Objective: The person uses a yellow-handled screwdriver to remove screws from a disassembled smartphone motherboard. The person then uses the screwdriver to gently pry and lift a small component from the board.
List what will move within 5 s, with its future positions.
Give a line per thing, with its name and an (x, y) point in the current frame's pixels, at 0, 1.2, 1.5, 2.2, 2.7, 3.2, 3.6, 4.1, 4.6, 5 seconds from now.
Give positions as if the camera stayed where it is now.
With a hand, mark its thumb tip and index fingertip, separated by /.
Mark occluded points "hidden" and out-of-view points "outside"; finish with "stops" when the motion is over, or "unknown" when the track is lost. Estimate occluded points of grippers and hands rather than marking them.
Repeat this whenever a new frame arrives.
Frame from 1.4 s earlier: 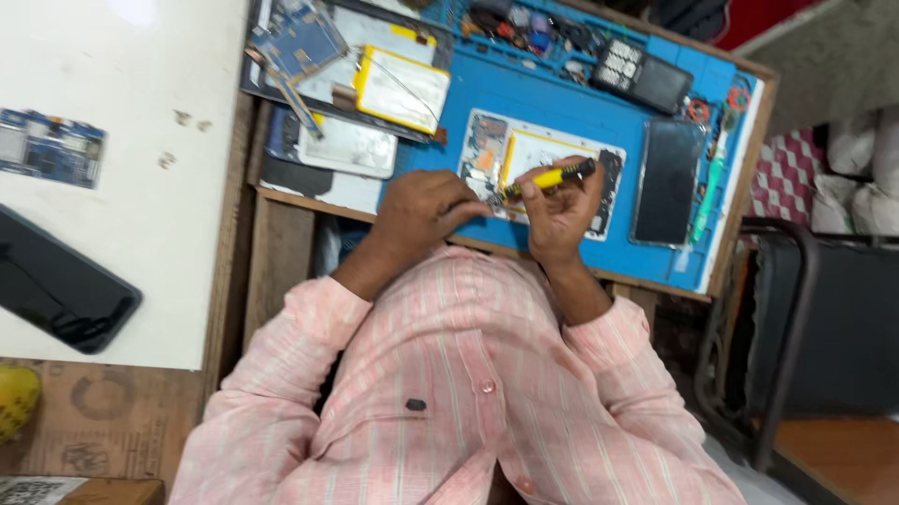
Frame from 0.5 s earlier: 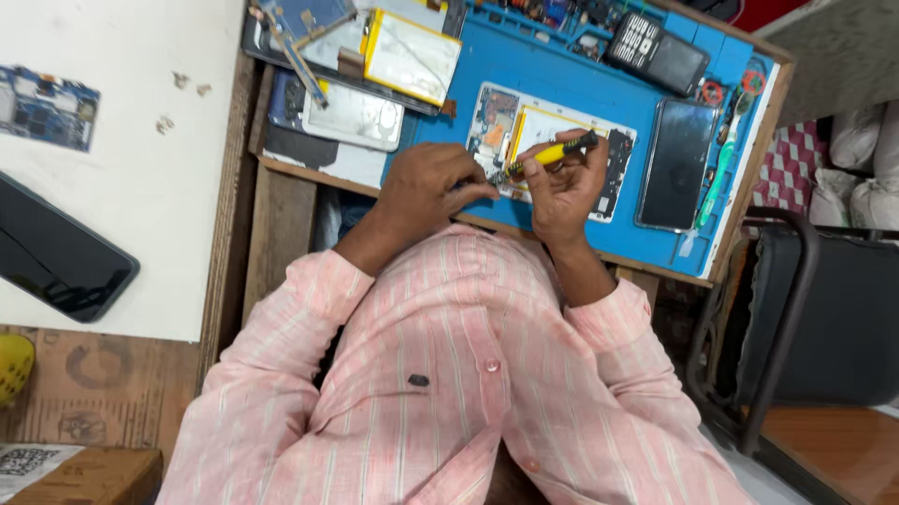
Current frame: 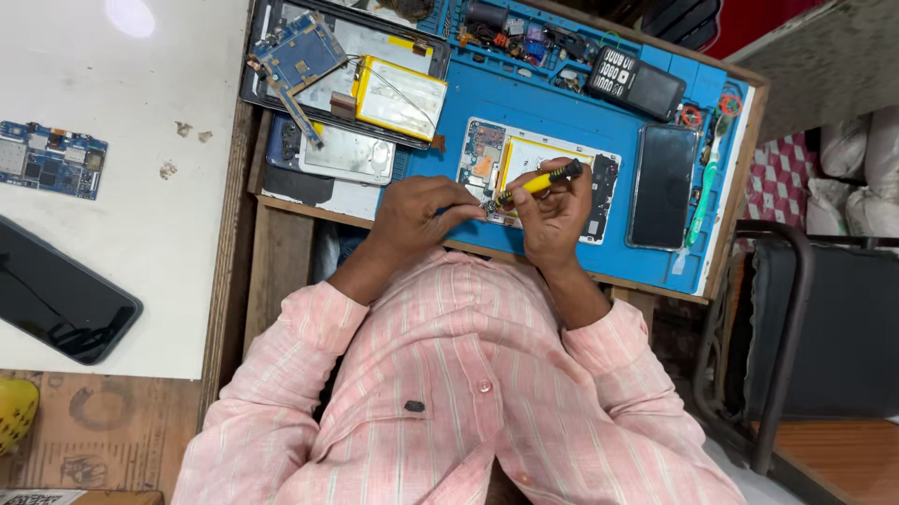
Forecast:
left hand: (483, 213)/(478, 210) (487, 217)/(476, 208) (487, 212)/(477, 207) (481, 207)/(474, 204) (484, 211)/(478, 205) (485, 220)/(480, 201) (486, 221)/(477, 203) (481, 215)/(477, 179) (475, 203)/(473, 194) (475, 204)/(472, 194)

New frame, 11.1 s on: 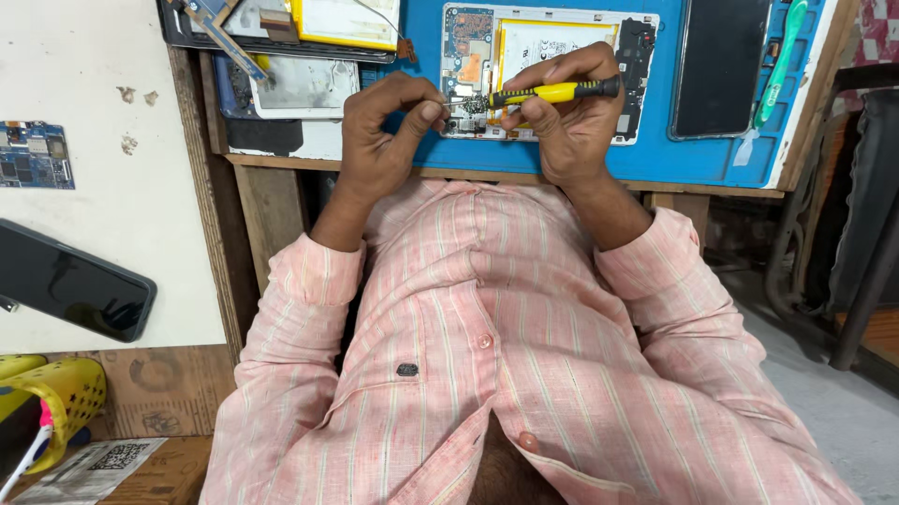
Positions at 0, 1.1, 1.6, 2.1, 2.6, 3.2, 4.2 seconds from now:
yellow and black screwdriver: (545, 94) (537, 85) (537, 83) (538, 85) (534, 89) (530, 93) (524, 102)
left hand: (437, 103)/(440, 106) (446, 105)/(444, 94) (454, 119)/(454, 86) (460, 127)/(453, 105) (456, 125)/(452, 110) (464, 136)/(454, 111) (457, 126)/(445, 122)
right hand: (531, 104)/(557, 72) (525, 88)/(546, 67) (526, 87)/(545, 65) (523, 87)/(543, 67) (519, 93)/(540, 70) (518, 96)/(537, 77) (510, 108)/(537, 87)

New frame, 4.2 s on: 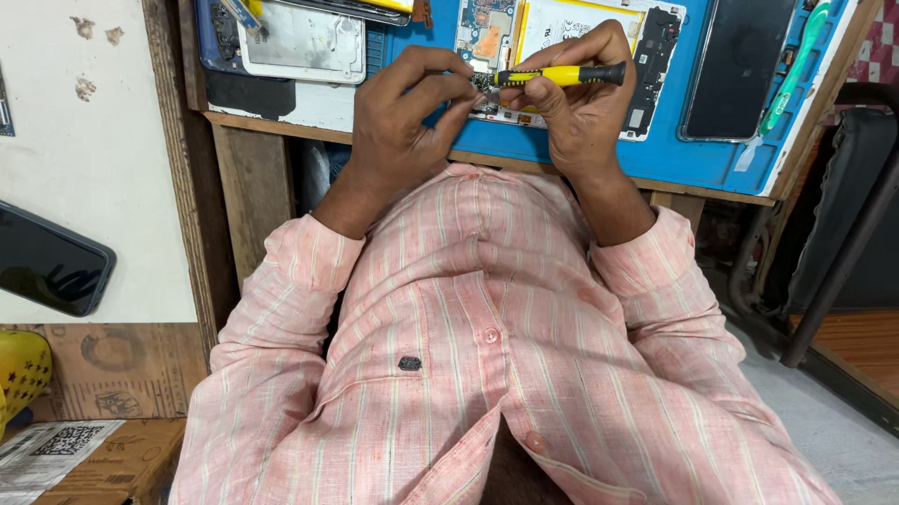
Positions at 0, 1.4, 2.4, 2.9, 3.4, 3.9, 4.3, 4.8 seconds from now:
left hand: (475, 97)/(465, 91) (477, 97)/(465, 83) (464, 95)/(464, 85) (463, 96)/(461, 87) (456, 96)/(463, 81) (459, 92)/(464, 79) (457, 88)/(464, 72) (470, 94)/(470, 74)
right hand: (536, 81)/(565, 60) (541, 76)/(568, 56) (526, 90)/(561, 71) (520, 95)/(556, 73) (531, 86)/(564, 68) (531, 83)/(566, 65) (539, 82)/(568, 61) (540, 81)/(569, 60)

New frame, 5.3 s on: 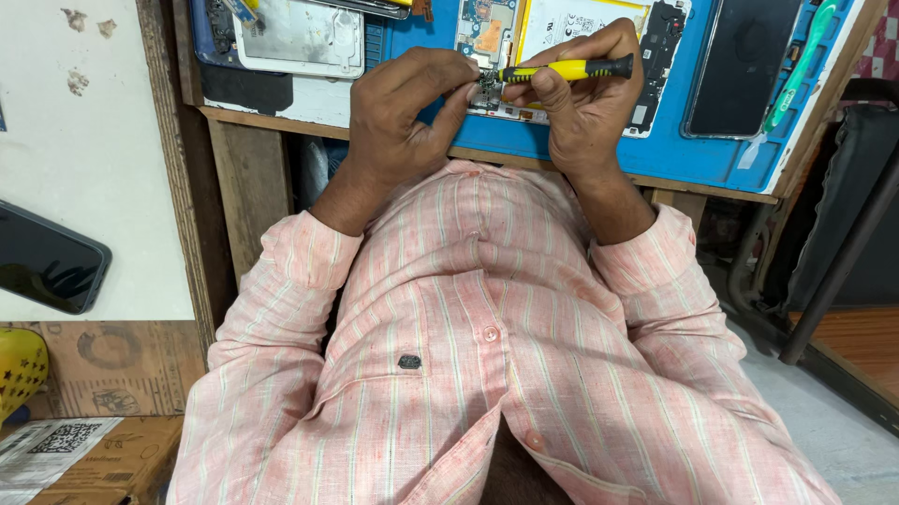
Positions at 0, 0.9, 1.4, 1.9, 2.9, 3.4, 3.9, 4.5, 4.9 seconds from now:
yellow and black screwdriver: (559, 70) (585, 56) (585, 54) (590, 56) (579, 56) (562, 62) (575, 44) stops
left hand: (472, 85)/(471, 71) (471, 77)/(467, 63) (474, 83)/(470, 63) (472, 78)/(467, 69) (468, 74)/(471, 58) (485, 100)/(484, 71) (486, 106)/(481, 92) (482, 106)/(475, 102) (484, 98)/(472, 94)
right hand: (543, 72)/(571, 52) (580, 57)/(597, 38) (580, 54)/(598, 38) (587, 57)/(603, 38) (570, 56)/(591, 38) (548, 70)/(574, 39) (567, 56)/outside (560, 56)/outside (557, 55)/outside

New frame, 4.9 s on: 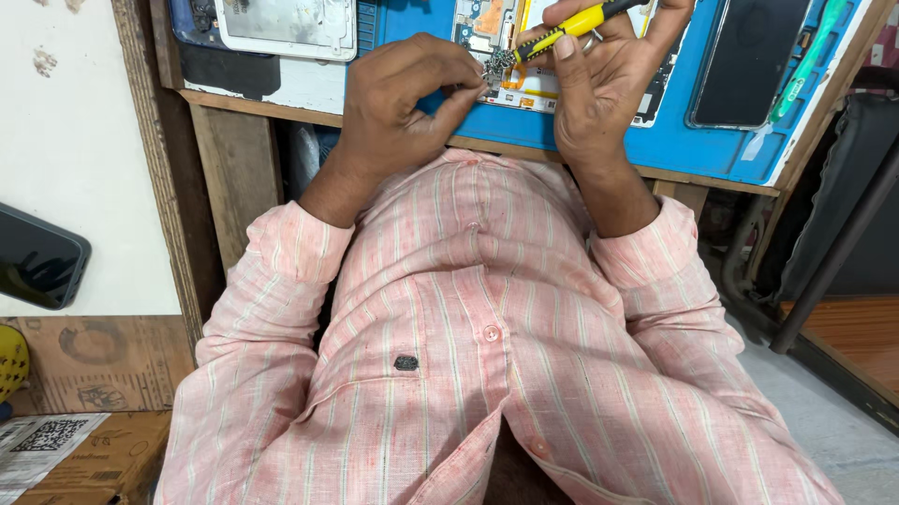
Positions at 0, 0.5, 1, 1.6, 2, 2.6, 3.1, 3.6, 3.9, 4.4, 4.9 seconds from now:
yellow and black screwdriver: (573, 27) (571, 28) (568, 41) (556, 53) (562, 50) (562, 51) (558, 41) (562, 33) (560, 33) (566, 30) (566, 24)
left hand: (482, 84)/(470, 79) (481, 81)/(479, 55) (468, 74)/(472, 58) (470, 78)/(471, 68) (472, 74)/(472, 63) (477, 73)/(476, 63) (469, 69)/(470, 55) (468, 92)/(474, 61) (472, 88)/(470, 67) (477, 84)/(467, 67) (475, 77)/(466, 55)
right hand: (559, 38)/outside (554, 38)/outside (546, 56)/outside (535, 66)/(619, 3) (542, 64)/(626, 4) (543, 63)/(627, 3) (545, 55)/outside (552, 49)/outside (550, 47)/outside (549, 44)/outside (555, 35)/outside

